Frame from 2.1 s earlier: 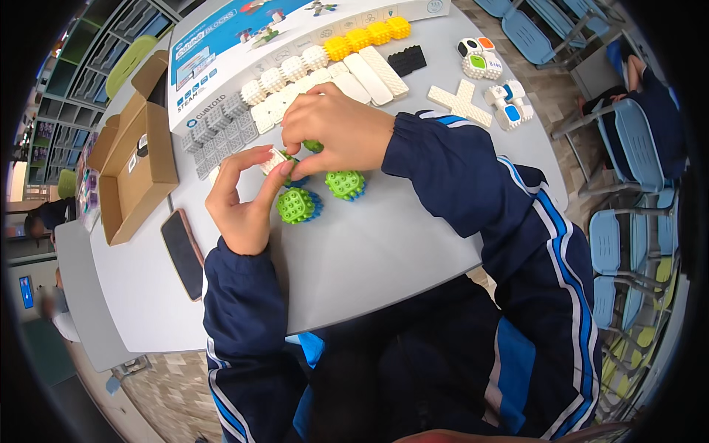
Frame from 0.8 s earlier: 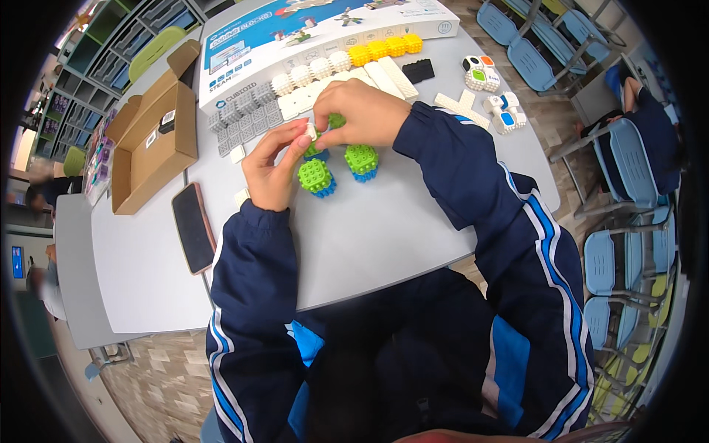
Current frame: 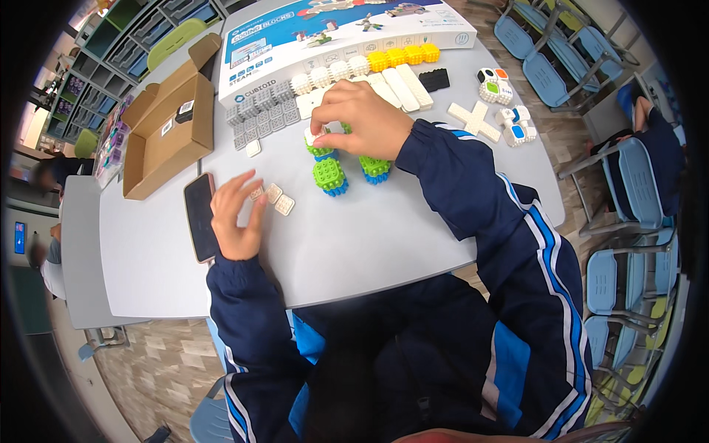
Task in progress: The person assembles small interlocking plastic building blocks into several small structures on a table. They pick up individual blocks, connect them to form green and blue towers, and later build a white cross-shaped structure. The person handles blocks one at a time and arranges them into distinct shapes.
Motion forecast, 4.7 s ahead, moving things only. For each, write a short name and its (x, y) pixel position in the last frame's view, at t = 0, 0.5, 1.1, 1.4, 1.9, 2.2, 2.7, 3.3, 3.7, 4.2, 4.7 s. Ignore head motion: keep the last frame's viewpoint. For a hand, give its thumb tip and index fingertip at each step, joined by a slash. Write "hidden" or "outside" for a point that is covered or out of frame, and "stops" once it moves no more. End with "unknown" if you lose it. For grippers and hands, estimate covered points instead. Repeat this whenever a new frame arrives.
white square tile: (285, 205) (297, 201) (296, 187) (346, 128) (357, 110) (352, 114) (352, 115) (348, 116) (354, 115) (357, 116) (355, 108)
left hand: (265, 197)/(260, 180) (288, 215)/(292, 202) (295, 201)/(278, 188) (337, 147)/(316, 119) (308, 136)/(300, 108) (312, 137)/(318, 114) (311, 134)/(329, 117) (315, 130)/(332, 123) (317, 130)/(333, 122) (318, 129)/(335, 121) (322, 132)/(340, 125)
right hand: (320, 145)/(323, 135) (348, 127)/(346, 113) (343, 170)/(333, 142) (357, 152)/(347, 125) (360, 123)/(353, 103) (355, 127)/(350, 111) (355, 126)/(350, 111) (352, 129)/(348, 113) (357, 135)/(356, 115) (359, 132)/(354, 115) (355, 123)/(352, 106)

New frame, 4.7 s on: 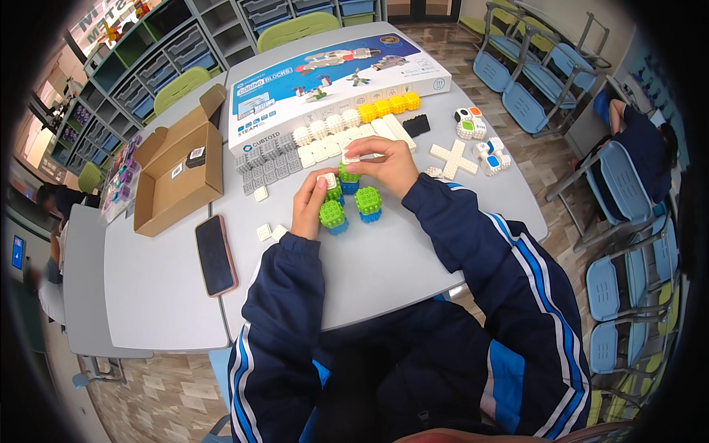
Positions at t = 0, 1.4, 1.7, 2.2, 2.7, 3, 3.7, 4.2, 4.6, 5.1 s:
green and blue block tower: (333, 192) (331, 194) (327, 190) (294, 193) (294, 209) (300, 208) (296, 191) (293, 206) (315, 188) (322, 191)
green and blue block tower: (349, 177) (351, 182) (348, 183) (397, 137) (395, 164) (391, 169) (385, 161) (393, 170) (361, 170) (354, 179)
white square tile: (328, 181) (327, 183) (322, 178) (277, 180) (282, 194) (288, 193) (280, 176) (278, 195) (307, 174) (317, 177)
white square tile: (350, 156) (348, 163) (345, 168) (409, 117) (396, 141) (389, 147) (390, 139) (396, 155) (357, 154) (351, 167)
left hand: (323, 178)/(337, 172) (323, 178)/(337, 173) (312, 173)/(331, 173) (258, 178)/(292, 176) (275, 181)/(301, 196) (280, 182)/(304, 196) (264, 176)/(297, 172) (271, 183)/(295, 192) (297, 174)/(313, 167) (304, 176)/(322, 166)
right hand: (351, 170)/(347, 155) (348, 167)/(341, 153) (344, 169)/(339, 171) (417, 108)/(388, 120) (392, 128)/(383, 152) (385, 135)/(376, 161) (404, 115)/(376, 149) (386, 140)/(381, 162) (364, 144)/(349, 156) (348, 164)/(343, 163)

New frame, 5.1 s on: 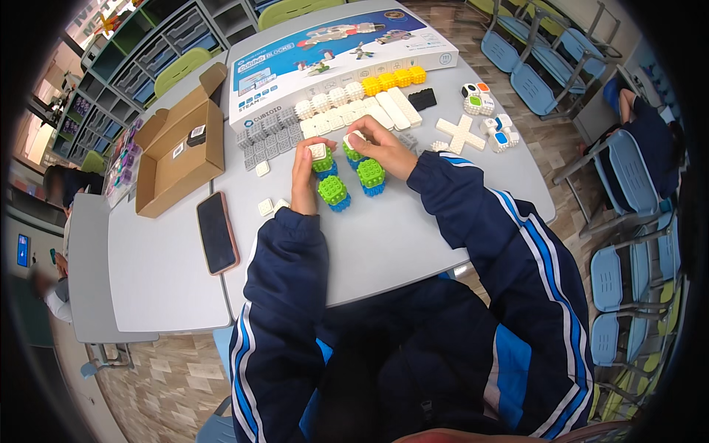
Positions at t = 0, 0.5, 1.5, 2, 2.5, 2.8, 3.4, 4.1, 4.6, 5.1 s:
gray square connector plate: hidden hidden hidden hidden hidden hidden hidden (313, 173) (294, 157) (349, 172)
gray square connector plate: hidden hidden hidden hidden hidden hidden hidden hidden (294, 157) (351, 168)
left hand: (305, 150)/(324, 140) (277, 145)/(293, 128) (287, 195)/(264, 170) (278, 184)/(265, 174) (279, 161)/(268, 168) (276, 158)/(267, 163) (301, 165)/(296, 148) (311, 184)/(310, 177) (284, 164)/(284, 160) (331, 177)/(333, 166)
right hand: (350, 137)/(345, 137) (357, 126)/(352, 119) (375, 116)/(373, 114) (371, 123)/(370, 122) (373, 126)/(372, 124) (373, 126)/(372, 124) (372, 129)/(371, 127) (372, 130)/(371, 129) (370, 130)/(370, 123) (343, 184)/(335, 158)

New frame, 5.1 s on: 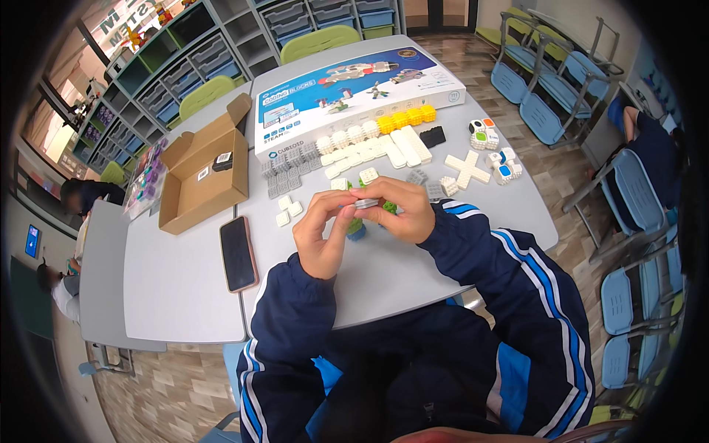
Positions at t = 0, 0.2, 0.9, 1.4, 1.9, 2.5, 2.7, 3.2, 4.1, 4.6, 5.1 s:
green and blue block tower: (389, 207) (389, 207) (389, 207) (389, 207) (389, 207) (389, 207) (389, 207) (389, 207) (389, 207) (380, 220) (391, 213)
gray square connector plate: (364, 205) (349, 210) (340, 218) (344, 219) (342, 216) (333, 212) (339, 216) (346, 210) (349, 214) (349, 216) (338, 211)
gray square connector plate: (367, 202) (368, 196) (383, 203) (384, 202) (383, 202) (377, 204) (378, 206) (375, 208) (373, 209) (375, 213) (384, 189)
left hand: (348, 209)/(351, 199) (341, 210)/(345, 199) (328, 211)/(334, 199) (331, 208)/(337, 196) (331, 207)/(337, 197) (322, 209)/(314, 191) (327, 210)/(321, 194) (333, 204)/(338, 197) (336, 211)/(348, 200) (363, 239)/(343, 206) (353, 238)/(339, 203)
right hand: (359, 215)/(352, 192) (368, 206)/(361, 184) (377, 194)/(377, 191) (376, 195)/(381, 195) (375, 195)/(381, 197) (373, 196)/(377, 197) (373, 198)/(376, 198) (371, 200)/(376, 201) (369, 200)/(375, 201) (376, 239)/(369, 205) (383, 220)/(373, 189)

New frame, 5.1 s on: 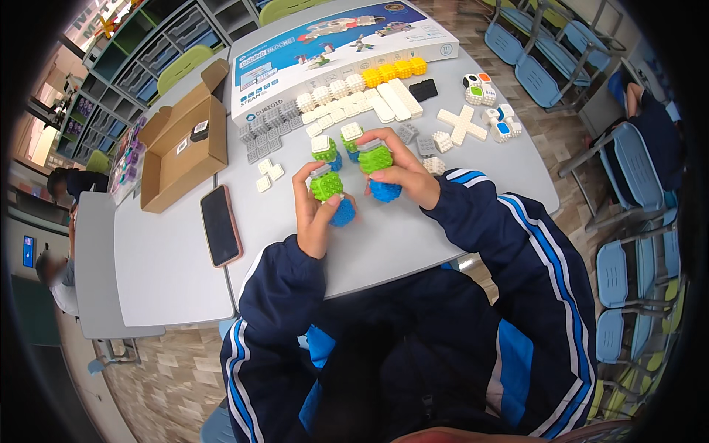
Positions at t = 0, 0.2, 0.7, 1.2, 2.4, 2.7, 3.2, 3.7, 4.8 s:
green and blue block tower: (331, 196) (324, 206) (340, 211) (342, 209) (330, 190) (332, 186) (335, 191) (335, 197) (335, 189)
green and blue block tower: (379, 172) (382, 175) (377, 185) (380, 185) (368, 183) stops
gray square connector plate: (320, 172) (316, 181) (346, 195) (347, 194) (324, 183) (327, 179) (330, 183) (330, 190) (330, 183)
gray square connector plate: (371, 145) (371, 153) (364, 176) (367, 177) (364, 175) (365, 171) (365, 171) (365, 171) hidden
gray studded wedge block: (425, 145) (425, 145) (425, 145) (425, 145) (425, 145) (425, 145) (422, 140) (392, 142) (359, 170)
left hand: (338, 200)/(321, 162) (338, 208)/(323, 170) (355, 220)/(349, 190) (354, 220)/(351, 189) (345, 200)/(321, 166) (347, 196)/(324, 160) (356, 202)/(330, 163) (361, 205)/(341, 177) (367, 193)/(338, 163)
right hand: (371, 179)/(358, 145) (368, 188)/(362, 156) (372, 203)/(358, 177) (372, 200)/(361, 180) (361, 196)/(356, 158) (418, 118)/(429, 101) (420, 150)/(424, 131) (403, 155)/(400, 134) (374, 184)/(358, 159)

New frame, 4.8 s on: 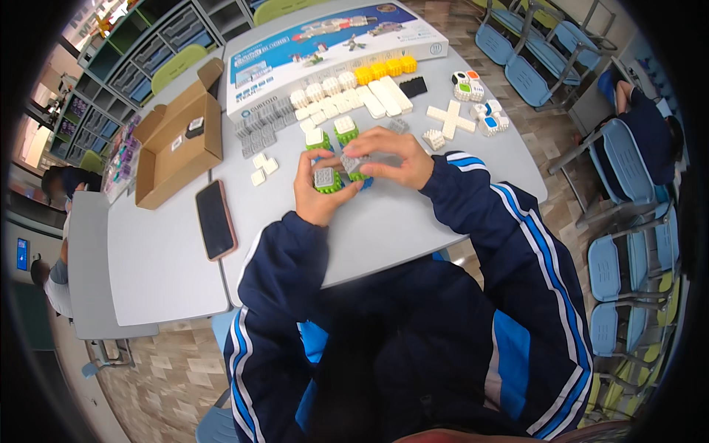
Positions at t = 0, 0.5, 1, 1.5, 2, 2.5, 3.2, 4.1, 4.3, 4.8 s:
green and blue block tower: (328, 183) (333, 196) (336, 196) (329, 190) (335, 190) (336, 188) (339, 219) (333, 217) stops
green and blue block tower: (359, 174) (364, 192) (365, 190) (359, 182) (359, 182) (359, 182) (359, 182) (359, 182) (359, 182) hidden
gray square connector plate: (323, 177) (322, 184) (326, 183) (325, 185) (331, 185) (334, 182) (337, 210) (334, 201) (334, 202) (327, 203)
gray studded wedge block: (398, 126) (398, 126) (398, 126) (398, 126) (397, 135) (397, 114) (333, 200) (332, 192) (331, 193) (324, 194)
left hand: (360, 186)/(331, 157) (358, 190)/(338, 153) (358, 191)/(341, 150) (358, 193)/(342, 160) (366, 195)/(346, 159) (365, 194)/(343, 171) (363, 221)/(360, 201) (359, 211)/(351, 204) (357, 213)/(351, 205) (353, 209)/(349, 195)
right hand: (366, 176)/(351, 153) (365, 219)/(348, 146) (365, 217)/(348, 149) (389, 148)/(382, 110) (399, 147)/(390, 131) (397, 126)/(403, 107) (350, 221)/(338, 195) (357, 248)/(331, 176) (355, 251)/(330, 178) (342, 254)/(322, 179)

